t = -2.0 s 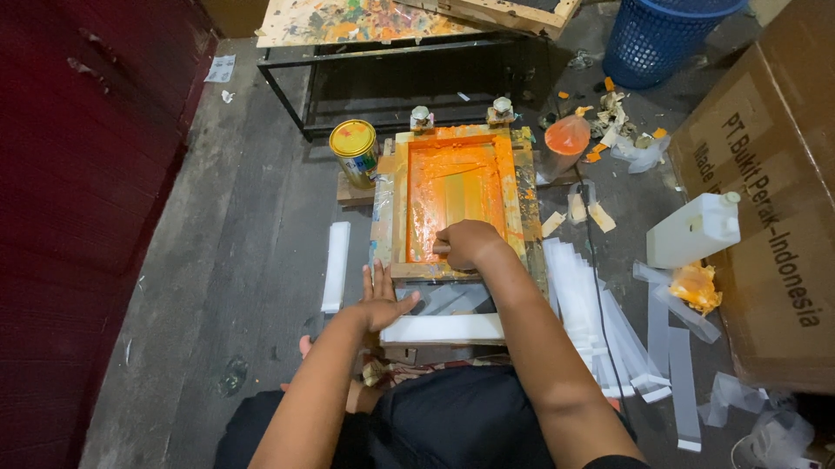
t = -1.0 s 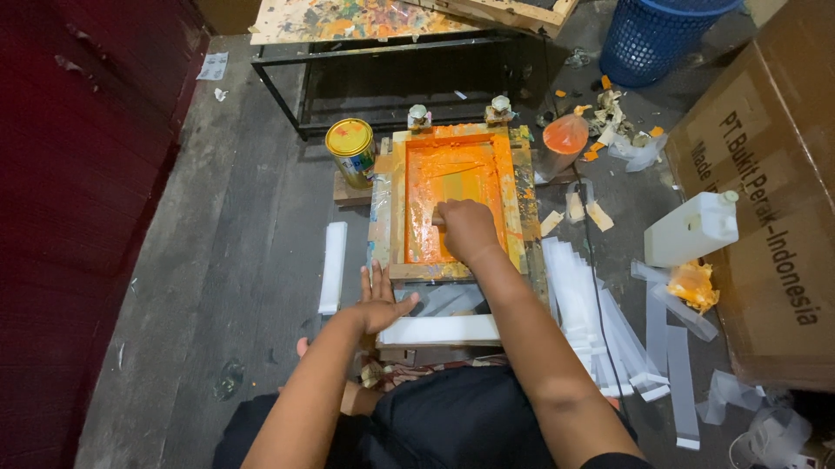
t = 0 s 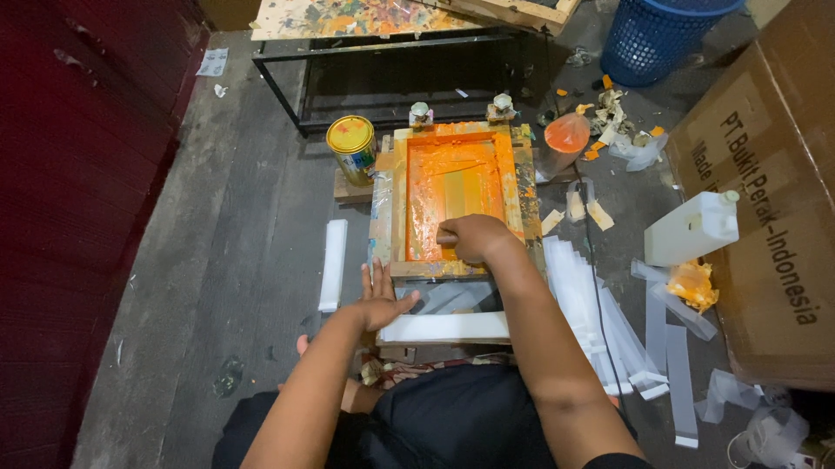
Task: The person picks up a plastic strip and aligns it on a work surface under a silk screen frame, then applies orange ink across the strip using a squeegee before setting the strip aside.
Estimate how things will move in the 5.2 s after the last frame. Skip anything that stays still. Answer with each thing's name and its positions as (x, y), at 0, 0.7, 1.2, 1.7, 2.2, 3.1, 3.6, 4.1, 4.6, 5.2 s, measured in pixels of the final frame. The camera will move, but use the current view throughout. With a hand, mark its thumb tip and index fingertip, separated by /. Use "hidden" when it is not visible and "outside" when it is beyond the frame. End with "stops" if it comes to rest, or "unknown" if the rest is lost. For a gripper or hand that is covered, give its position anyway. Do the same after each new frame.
wooden squeegee: (459, 236) (456, 225) (456, 224) (456, 226) (457, 245) (455, 225) (454, 248) (453, 244) (456, 208) (462, 235)
right hand: (468, 252)/(444, 229) (461, 236)/(440, 224) (461, 237)/(442, 216) (462, 241)/(441, 215) (464, 258)/(441, 245) (456, 238)/(438, 216) (458, 255)/(441, 253) (451, 255)/(439, 253) (452, 219)/(440, 209) (451, 247)/(443, 232)

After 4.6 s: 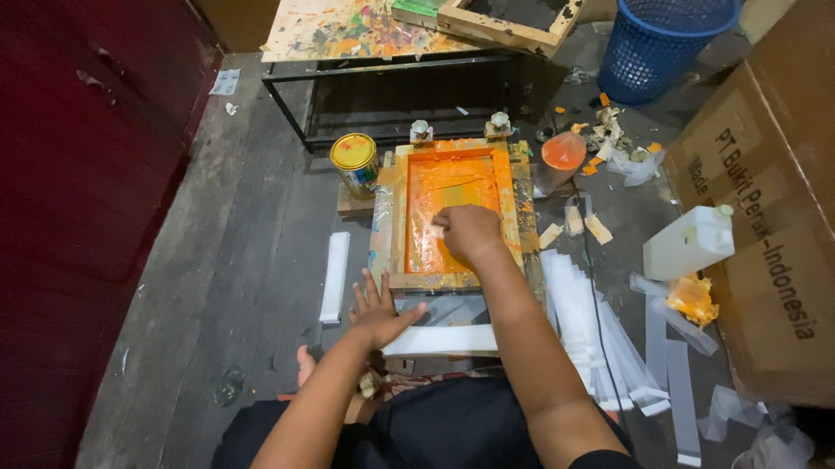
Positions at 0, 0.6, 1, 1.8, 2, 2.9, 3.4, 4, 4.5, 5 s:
wooden squeegee: (454, 221) (461, 247) (454, 231) (454, 257) (454, 256) (451, 254) (448, 230) (450, 225) (449, 252) (451, 221)
right hand: (450, 232)/(439, 222) (450, 260)/(442, 245) (448, 242)/(439, 231) (451, 262)/(442, 262) (449, 259)/(439, 259) (449, 260)/(442, 260) (446, 247)/(431, 222) (449, 241)/(432, 222) (446, 266)/(436, 252) (445, 236)/(437, 215)

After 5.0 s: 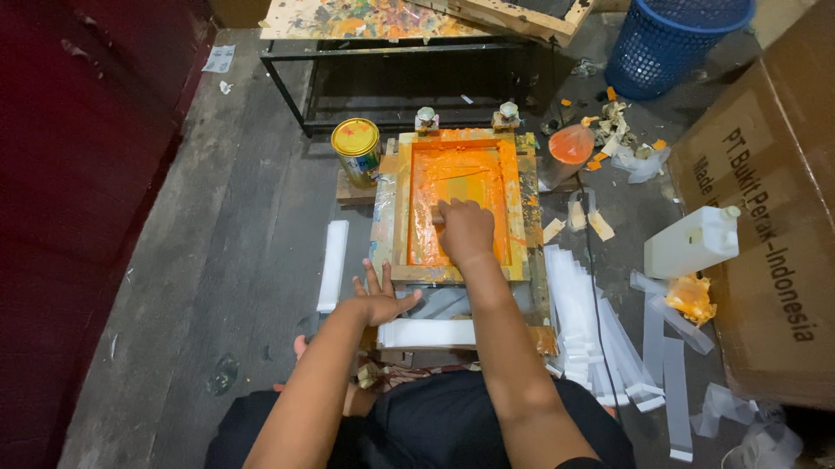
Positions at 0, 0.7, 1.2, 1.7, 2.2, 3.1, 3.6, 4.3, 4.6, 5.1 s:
wooden squeegee: (454, 215) (451, 242) (452, 227) (452, 242) (451, 226) (452, 221) (449, 253) (450, 225) (450, 251) (453, 214)
right hand: (448, 230)/(440, 208) (446, 252)/(440, 247) (448, 243)/(437, 218) (442, 249)/(443, 251) (452, 242)/(441, 220) (453, 235)/(440, 216) (446, 261)/(437, 258) (452, 241)/(437, 224) (453, 260)/(440, 258) (450, 230)/(437, 203)

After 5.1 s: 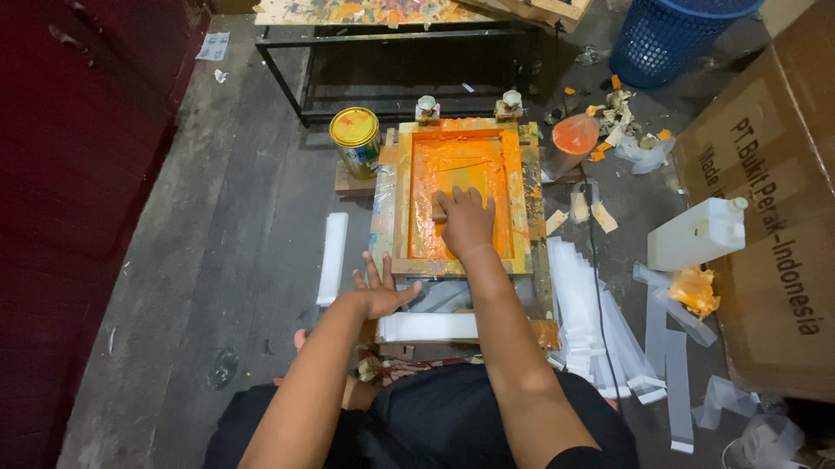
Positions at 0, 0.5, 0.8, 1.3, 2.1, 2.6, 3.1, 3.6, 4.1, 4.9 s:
wooden squeegee: (454, 207) (453, 246) (458, 192) (455, 249) (456, 235) (456, 210) (457, 248) (466, 202) (459, 235) (456, 219)
right hand: (452, 223)/(439, 196) (447, 251)/(439, 252) (459, 208)/(446, 184) (457, 259)/(449, 256) (463, 248)/(447, 233) (455, 222)/(448, 206) (456, 256)/(448, 247) (467, 215)/(452, 196) (460, 247)/(447, 233) (454, 234)/(445, 212)

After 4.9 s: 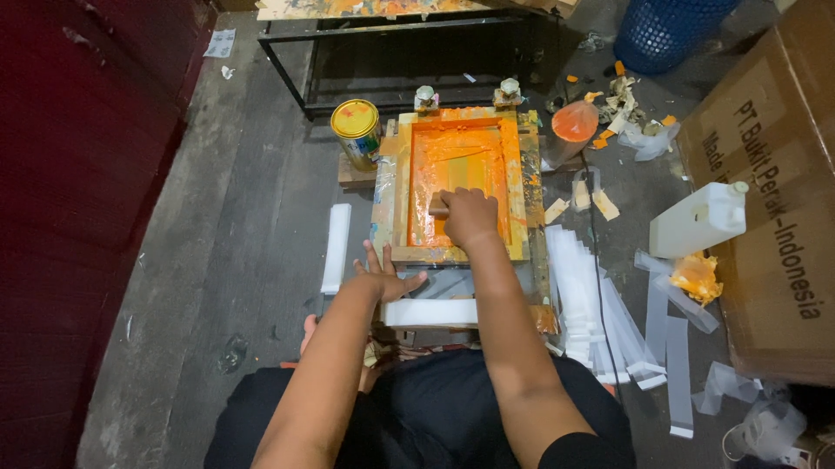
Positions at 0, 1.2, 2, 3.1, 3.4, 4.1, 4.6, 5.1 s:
wooden squeegee: (453, 205) (450, 231) (453, 202) (454, 201) (454, 202) (454, 231) (457, 182) (456, 204)
right hand: (451, 219)/(442, 198) (453, 244)/(442, 227) (454, 217)/(446, 194) (455, 215)/(446, 207) (454, 217)/(447, 196) (461, 237)/(447, 228) (460, 198)/(448, 174) (462, 216)/(448, 198)

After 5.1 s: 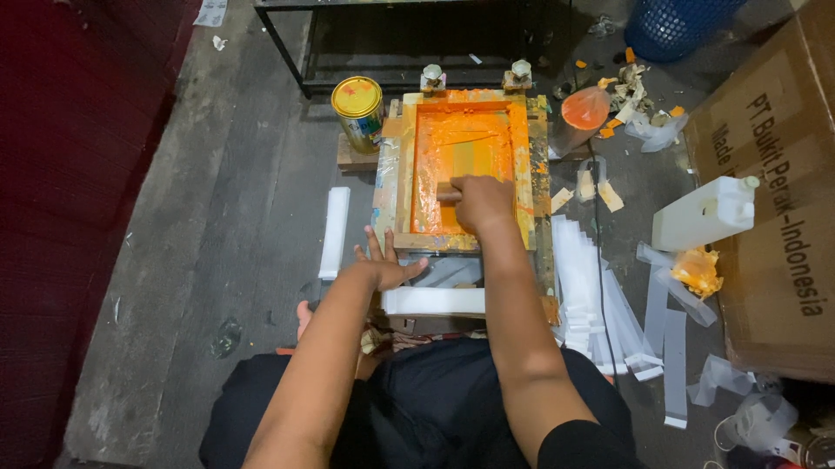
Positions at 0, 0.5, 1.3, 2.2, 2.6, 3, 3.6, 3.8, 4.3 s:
wooden squeegee: (461, 191) (460, 196) (473, 221) (514, 235) (514, 232) (514, 232) (532, 177) stops
orange-inked wooden silk screen frame: (466, 169) (466, 169) (466, 169) (466, 169) (466, 169) (463, 171) (464, 144) stops
left hand: (430, 264)/(387, 233) (432, 264)/(388, 234) (432, 265)/(389, 233) (439, 290)/(388, 233) (439, 286)/(388, 233) (439, 283)/(388, 233) (432, 268)/(396, 227) (454, 258)/(451, 221) (455, 251)/(454, 225)
right hand: (467, 204)/(452, 185) (464, 208)/(453, 207) (481, 233)/(466, 216) (506, 257)/(499, 226) (485, 259)/(488, 209) (486, 254)/(483, 216) (489, 207)/(499, 190) stops

